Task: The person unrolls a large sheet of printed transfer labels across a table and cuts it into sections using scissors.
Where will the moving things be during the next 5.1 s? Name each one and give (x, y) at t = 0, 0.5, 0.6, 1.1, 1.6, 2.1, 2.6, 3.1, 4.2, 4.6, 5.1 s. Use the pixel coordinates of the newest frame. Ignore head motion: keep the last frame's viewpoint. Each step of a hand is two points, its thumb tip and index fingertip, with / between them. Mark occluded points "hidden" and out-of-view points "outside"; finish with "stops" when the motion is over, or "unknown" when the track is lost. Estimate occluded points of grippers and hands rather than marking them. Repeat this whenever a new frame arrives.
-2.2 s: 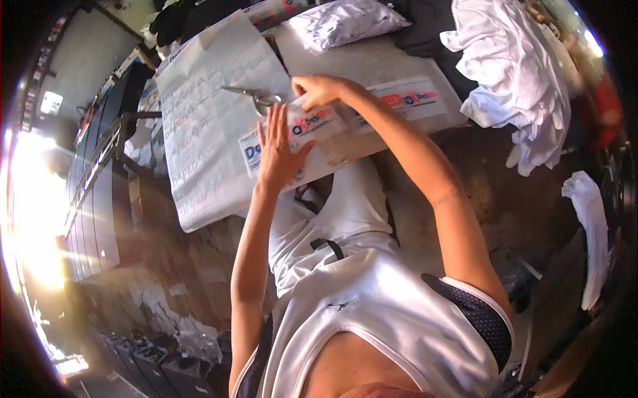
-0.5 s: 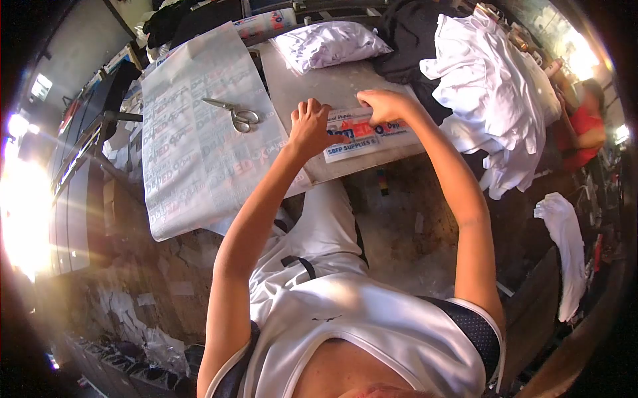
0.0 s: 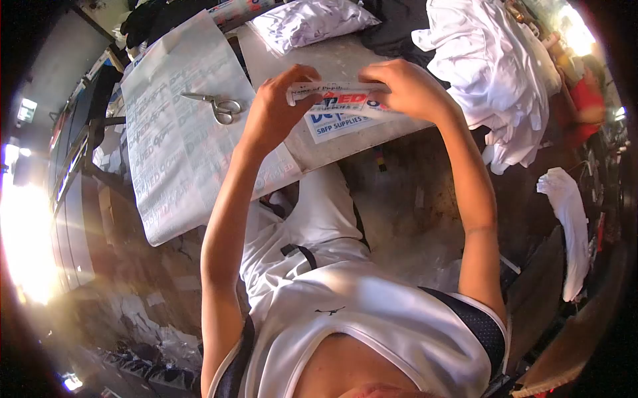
stack of cut printed labels: (341, 99) (389, 106) (387, 128) (368, 143) (339, 96) (335, 102) (279, 105) (245, 122) (232, 31) (292, 21) (301, 28)
second stack of cut printed labels: (344, 121) (344, 121) (344, 121) (344, 121) (344, 121) (338, 108) hidden hidden hidden hidden hidden
plastic bag of white fabric: (311, 22) (311, 22) (311, 22) (311, 22) (311, 22) (311, 22) (311, 22) (311, 22) (324, 9) outside outside
left hand: (319, 95)/(315, 77) (322, 124)/(300, 98) (324, 124)/(301, 96) (327, 122)/(316, 93) (322, 100)/(318, 99) (308, 106)/(303, 92) (206, 111)/(261, 111) (230, 108)/(245, 108) (222, 18)/(222, 17) (296, 10)/(293, 3) (308, 21)/(307, 11)
right hand: (377, 95)/(367, 80) (413, 115)/(400, 96) (413, 134)/(400, 117) (384, 124)/(365, 123) (362, 95)/(356, 85) (368, 104)/(361, 93) (324, 84)/(312, 70) (264, 117)/(245, 112) (356, 17)/(350, 11) (385, 12)/(386, 8) (386, 12)/(386, 7)

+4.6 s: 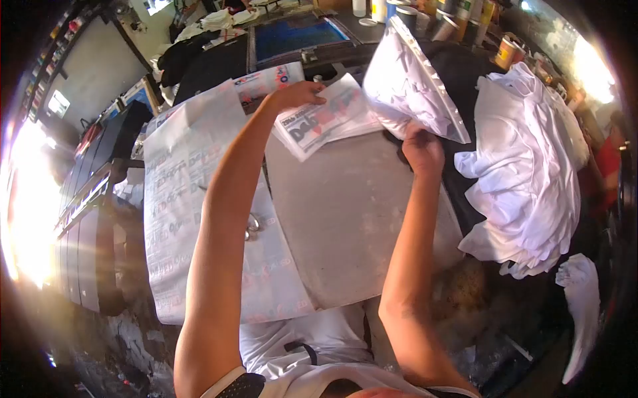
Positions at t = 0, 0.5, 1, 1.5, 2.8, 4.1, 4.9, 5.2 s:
stack of cut printed labels: (321, 117) (331, 123) (336, 125) (336, 124) hidden hidden hidden hidden
metal scissors: (250, 225) (250, 225) (250, 225) (250, 225) (219, 213) (334, 262) stops
large printed transfer sheet: (194, 189) (194, 189) (194, 189) (194, 189) (194, 189) (176, 264) (190, 260) (211, 242)
plastic bag of white fabric: (409, 88) (407, 88) (431, 88) (390, 65) (352, 118) (352, 118) (352, 118) hidden
left hand: (326, 105)/(324, 92) (339, 116)/(339, 102) (371, 141)/(350, 108) (373, 138)/(352, 113) (237, 315)/(234, 313) (146, 383)/(148, 386) (103, 303)/(103, 307) (101, 253)/(101, 255)
right hand: (426, 119)/(428, 114) (427, 118)/(428, 113) (441, 116)/(435, 109) (419, 98)/(405, 94) (234, 232)/(241, 226) (245, 110)/(248, 112) (319, 100)/(325, 101) (383, 102)/(384, 101)

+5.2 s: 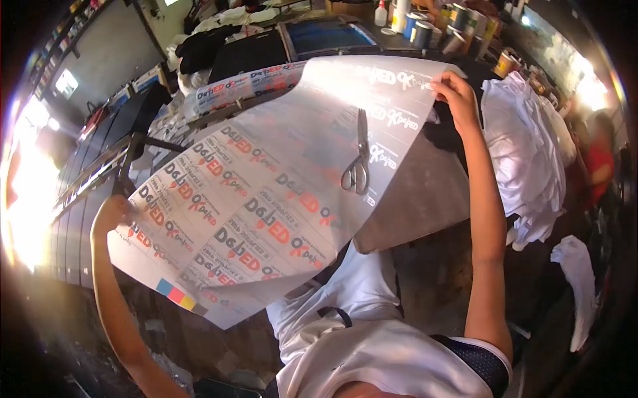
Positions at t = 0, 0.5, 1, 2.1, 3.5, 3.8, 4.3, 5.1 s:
metal scissors: (362, 154) (362, 154) (362, 154) (443, 235) (521, 174) (546, 177) (525, 183) (552, 141)
large printed transfer sheet: (289, 179) (331, 183) (339, 173) (336, 172) (322, 184) (314, 184) (306, 188) (312, 187)
left hand: (127, 208)/(127, 211) (167, 142)/(166, 144) (260, 216)/(254, 191) (276, 240)/(272, 213) unknown
right hand: (433, 83)/(434, 84) (526, 155)/(527, 159) (540, 171)/(549, 181) (415, 271)/(418, 248) (498, 174)/(512, 139) (525, 171)/(532, 146) (504, 190)/(508, 155) (516, 142)/(530, 125)

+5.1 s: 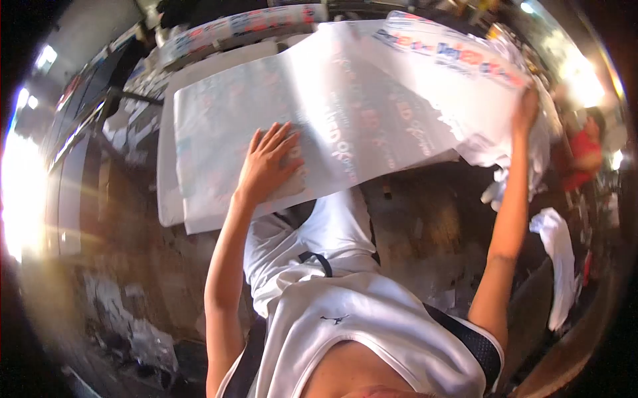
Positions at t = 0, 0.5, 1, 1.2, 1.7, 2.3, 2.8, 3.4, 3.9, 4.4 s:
metal scissors: (541, 89) (547, 82) (560, 88) hidden hidden hidden (562, 136) (436, 202) (348, 214) (365, 208)
large printed transfer sheet: (339, 114) (335, 116) (348, 106) (362, 106) (372, 86) (405, 111) (400, 110) (369, 113) stops
left hand: (297, 159)/(295, 132) (299, 162)/(298, 135) (302, 161)/(302, 134) (303, 162)/(305, 133) (302, 163)/(307, 134) (317, 155)/(324, 129) (331, 152)/(332, 124) (347, 186)/(345, 158) (355, 211)/(360, 212) (340, 205)/(347, 193)
right hand: (512, 84)/(522, 72) (541, 88)/(550, 83) (550, 79)/(562, 88) (537, 73)/(543, 67) (549, 75)/(550, 87) (558, 119)/(557, 124) (572, 122)/(572, 120) (443, 218)/(418, 221) (368, 251)/(350, 241) (366, 250)/(359, 243)

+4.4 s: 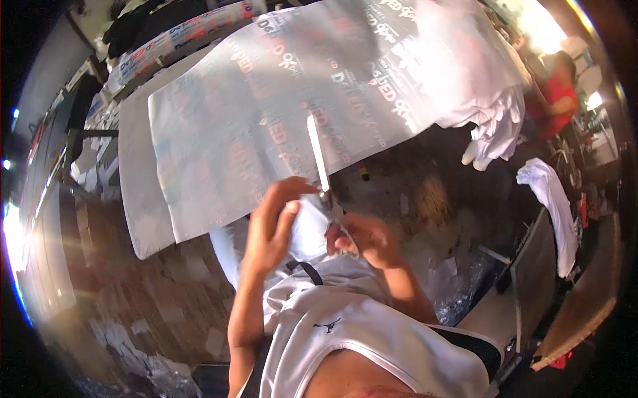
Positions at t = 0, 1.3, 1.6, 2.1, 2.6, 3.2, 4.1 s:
metal scissors: (328, 197) hidden (517, 70) (549, 48) (566, 81) (377, 211) (297, 226)
large printed transfer sheet: (324, 95) (331, 86) (324, 90) (344, 77) (352, 77) (352, 87) (352, 87)
left hand: (298, 200)/(304, 185) (253, 177)/(241, 150) (254, 178)/(238, 149) (284, 162)/(269, 136) (316, 149)/(300, 120) (259, 161)/(262, 140) (260, 186)/(244, 153)
right hand: (339, 244)/(330, 236) (515, 64)/(509, 68) (506, 61)/(502, 68) (538, 38)/(536, 39) (557, 65)/(553, 64) (398, 249)/(372, 249) (311, 248)/(310, 259)

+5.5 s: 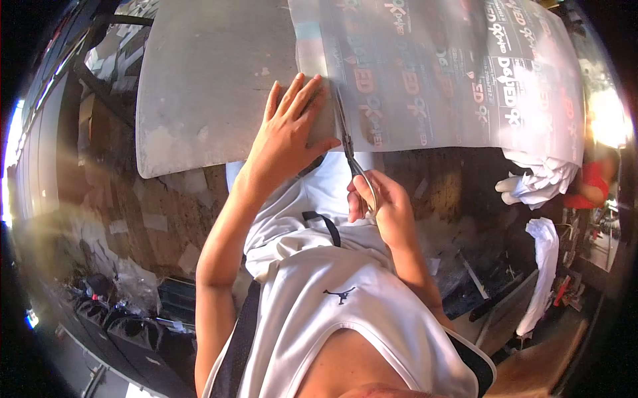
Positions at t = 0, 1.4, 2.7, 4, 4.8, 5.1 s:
metal scissors: (349, 147) (330, 12) (455, 135) (385, 210) (376, 221) (366, 219)
large printed transfer sheet: (439, 75) (439, 75) (439, 75) (457, 75) (444, 80) (432, 82)
left hand: (335, 142)/(325, 89) (335, 141)/(323, 84) (364, 168)/(344, 160) (347, 139)/(350, 149) (352, 125)/(341, 84) (340, 125)/(331, 85)
right hand: (359, 177)/(351, 193) (338, 17)/(334, 38) (459, 176)/(442, 182) (391, 239)/(383, 240) (380, 256)/(376, 254) (370, 254)/(368, 252)

